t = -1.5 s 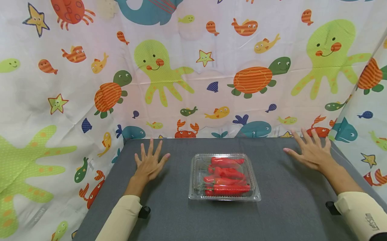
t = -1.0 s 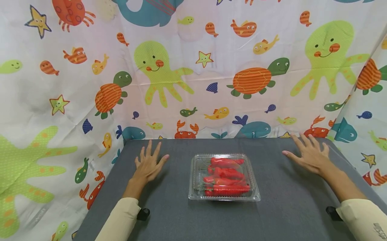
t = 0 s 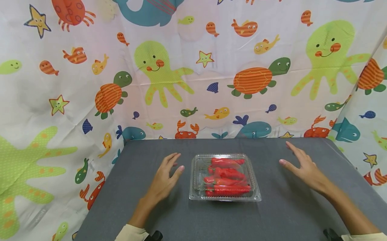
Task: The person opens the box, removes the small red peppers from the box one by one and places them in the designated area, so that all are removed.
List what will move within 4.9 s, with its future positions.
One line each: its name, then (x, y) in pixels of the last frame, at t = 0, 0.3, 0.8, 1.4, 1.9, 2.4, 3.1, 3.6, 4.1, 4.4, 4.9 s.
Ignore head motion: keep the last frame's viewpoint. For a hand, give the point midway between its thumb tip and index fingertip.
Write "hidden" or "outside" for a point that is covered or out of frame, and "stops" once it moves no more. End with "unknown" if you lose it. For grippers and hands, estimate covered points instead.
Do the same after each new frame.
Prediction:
left hand: (184, 159) (188, 165) (191, 172) (192, 180) (194, 183) (194, 184) (192, 186) (193, 188) stops
right hand: (283, 151) (281, 155) (276, 164) (269, 174) (263, 181) (258, 187) (257, 192) stops

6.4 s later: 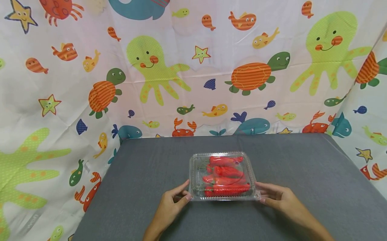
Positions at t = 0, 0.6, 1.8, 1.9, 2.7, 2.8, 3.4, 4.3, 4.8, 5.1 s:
right hand: (257, 189) (257, 189) (257, 189) (257, 189) (257, 190) (257, 189) (257, 189) (257, 186) (257, 178) (257, 172)

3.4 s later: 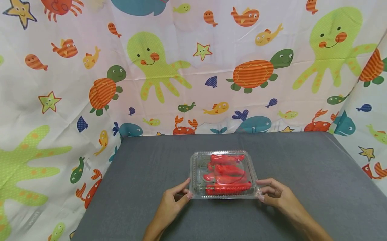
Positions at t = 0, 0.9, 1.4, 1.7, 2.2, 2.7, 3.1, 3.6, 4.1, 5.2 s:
right hand: (258, 187) (258, 185) (258, 176) (258, 171) (254, 157) (251, 148) (250, 145) (247, 148) (247, 148) (250, 153)

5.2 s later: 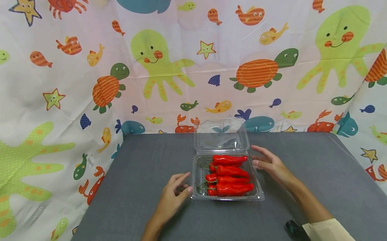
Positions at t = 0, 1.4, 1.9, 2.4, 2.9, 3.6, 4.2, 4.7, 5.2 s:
small red pepper: (233, 189) (233, 189) (233, 189) (233, 189) (233, 189) (233, 189) (232, 189) (232, 187) (235, 176)
left hand: (193, 179) (196, 171) stops
right hand: (253, 153) (253, 159) (246, 165) (237, 176) (232, 181) (231, 183) (231, 185) (233, 183) (238, 175)

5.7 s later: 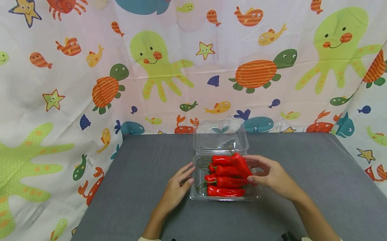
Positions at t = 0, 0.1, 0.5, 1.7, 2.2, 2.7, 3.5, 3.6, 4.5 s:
small red pepper: (241, 166) (243, 164) (251, 160) (266, 150) (269, 152) (267, 156) (266, 159) stops
right hand: (245, 167) (247, 165) (255, 158) (271, 152) (273, 153) (271, 158) (271, 160) stops

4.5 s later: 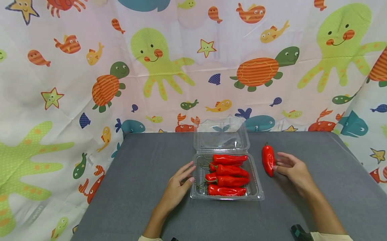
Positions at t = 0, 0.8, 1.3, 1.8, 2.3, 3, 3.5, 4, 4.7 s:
right hand: (275, 158) (272, 152) (265, 152) (256, 157) (249, 163) (240, 171) (236, 174) (232, 177) (230, 178)

